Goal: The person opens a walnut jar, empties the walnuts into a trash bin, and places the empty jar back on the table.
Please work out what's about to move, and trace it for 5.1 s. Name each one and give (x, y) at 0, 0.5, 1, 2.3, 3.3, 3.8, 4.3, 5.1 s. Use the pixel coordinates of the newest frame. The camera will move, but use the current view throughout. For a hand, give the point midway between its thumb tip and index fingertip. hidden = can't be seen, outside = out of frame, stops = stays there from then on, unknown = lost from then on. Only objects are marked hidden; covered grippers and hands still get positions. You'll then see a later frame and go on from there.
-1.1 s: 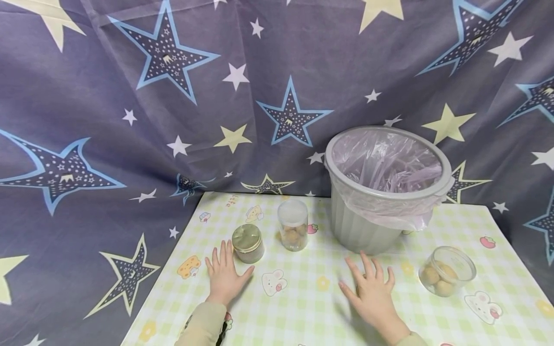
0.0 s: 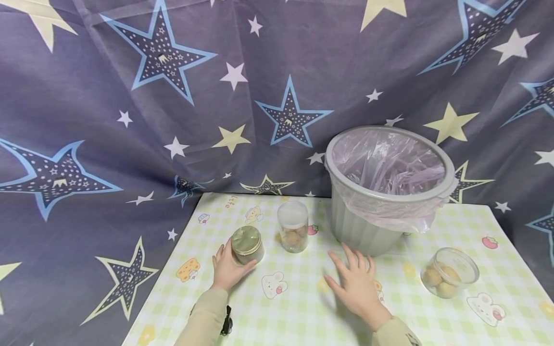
small clear plastic jar: (248, 249) (248, 248) (249, 247) (270, 261) (295, 276) (303, 280) (308, 283) (308, 284)
gold metal jar lid: (246, 239) (246, 240) (249, 240) (274, 254) (305, 273) (317, 278) (323, 282) (324, 283)
left hand: (238, 247) (240, 244) (242, 244) (266, 256) (294, 273) (304, 277) (310, 280) (309, 279)
right hand: (320, 262) (309, 261) (306, 260) (311, 257) (311, 263) (308, 271) (307, 274) (307, 279)

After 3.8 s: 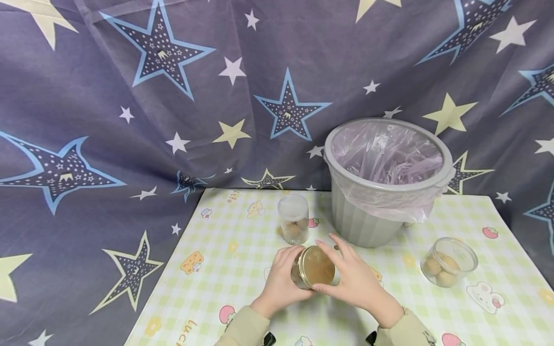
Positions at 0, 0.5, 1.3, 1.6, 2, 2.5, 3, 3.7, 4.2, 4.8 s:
small clear plastic jar: (303, 270) (308, 273) (308, 274) (309, 274) (310, 275) (311, 275) (311, 277) (310, 282) (313, 278) (315, 276)
gold metal jar lid: (317, 268) (322, 271) (323, 272) (325, 272) (328, 273) (328, 273) (328, 276) (326, 283) (329, 276) (331, 274)
left hand: (305, 268) (310, 270) (309, 270) (311, 271) (312, 274) (312, 271) (312, 274) (311, 279) (314, 275) (315, 272)
right hand: (307, 261) (307, 264) (307, 269) (311, 270) (312, 269) (312, 270) (314, 274) (311, 285) (314, 270) (318, 267)

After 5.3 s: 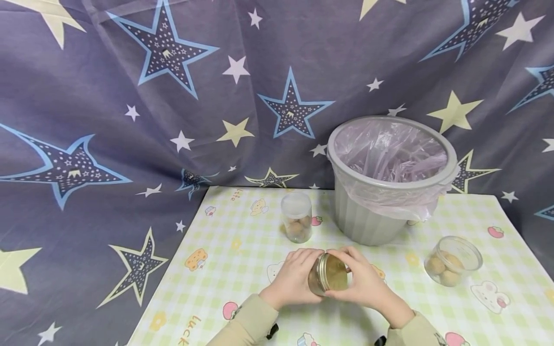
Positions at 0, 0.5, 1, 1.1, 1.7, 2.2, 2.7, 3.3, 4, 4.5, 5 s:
right hand: (319, 270) (320, 283) (321, 263) (322, 262) (322, 269) (324, 277) (323, 263) (321, 268) (320, 275) (320, 261) (321, 271)

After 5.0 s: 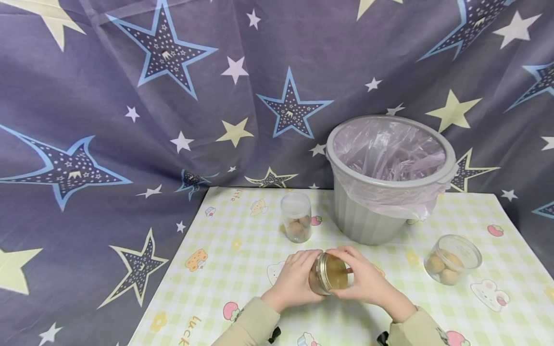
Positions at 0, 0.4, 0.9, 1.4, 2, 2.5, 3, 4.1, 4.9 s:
small clear plastic jar: (316, 275) (318, 283) (320, 277) (320, 277) (317, 279) (315, 274) (304, 268) (267, 259) (265, 260)
gold metal jar lid: (333, 272) (336, 282) (337, 274) (337, 274) (335, 277) (335, 274) (338, 271) (329, 267) (319, 273)
left hand: (318, 272) (321, 280) (321, 274) (320, 274) (318, 275) (314, 271) (296, 265) (262, 256) (259, 258)
right hand: (320, 271) (324, 285) (326, 263) (321, 267) (320, 276) (320, 271) (326, 269) (316, 264) (307, 267)

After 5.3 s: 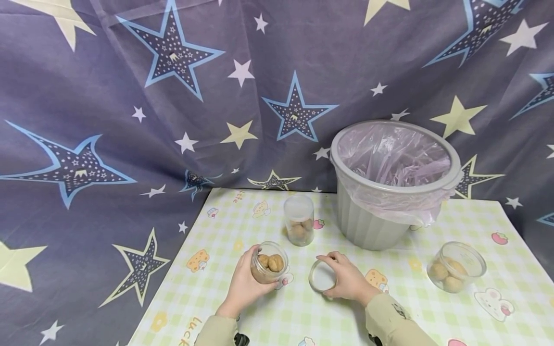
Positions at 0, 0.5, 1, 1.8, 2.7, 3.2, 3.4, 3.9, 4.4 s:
right hand: (312, 274) (314, 276) (315, 276) (314, 263) (330, 221) (356, 189) (373, 174) (436, 147) (443, 157)

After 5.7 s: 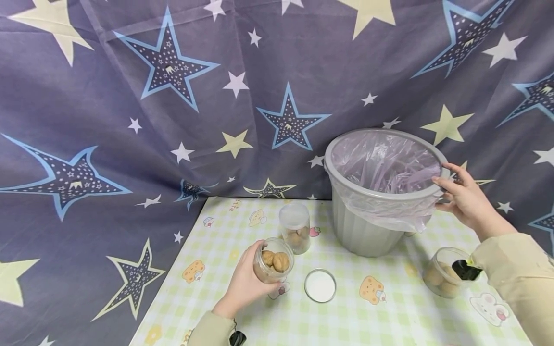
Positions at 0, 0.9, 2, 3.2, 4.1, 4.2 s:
small clear plastic jar: (274, 261) (297, 219) (331, 166) (346, 160) stops
left hand: (267, 259) (289, 217) (321, 165) (334, 147) stops

